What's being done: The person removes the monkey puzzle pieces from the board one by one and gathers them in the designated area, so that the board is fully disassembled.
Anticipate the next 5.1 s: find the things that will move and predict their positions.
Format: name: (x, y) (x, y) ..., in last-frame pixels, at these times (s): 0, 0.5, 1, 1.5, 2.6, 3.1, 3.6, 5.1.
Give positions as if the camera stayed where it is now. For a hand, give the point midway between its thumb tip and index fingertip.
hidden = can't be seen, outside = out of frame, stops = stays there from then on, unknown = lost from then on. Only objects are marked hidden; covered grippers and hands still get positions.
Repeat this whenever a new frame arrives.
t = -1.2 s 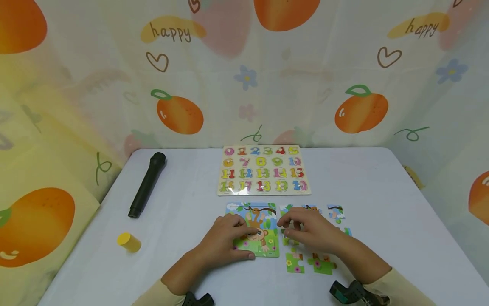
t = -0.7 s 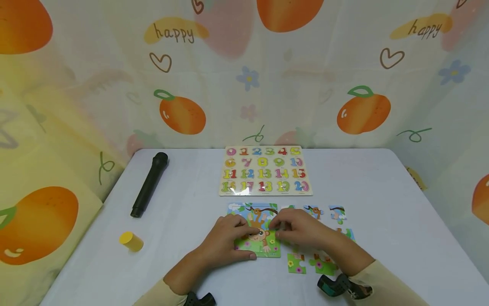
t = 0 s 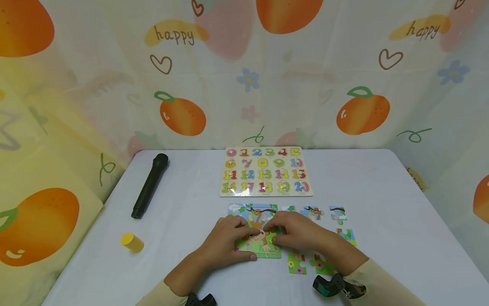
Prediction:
green monkey jigsaw corner piece: (267, 247) (267, 247) (267, 247) (267, 247) (268, 245) (281, 247) (302, 248) (352, 260)
right hand: (263, 234) (262, 240) (263, 240) (263, 240) (262, 238) (274, 240) (294, 240) (344, 248)

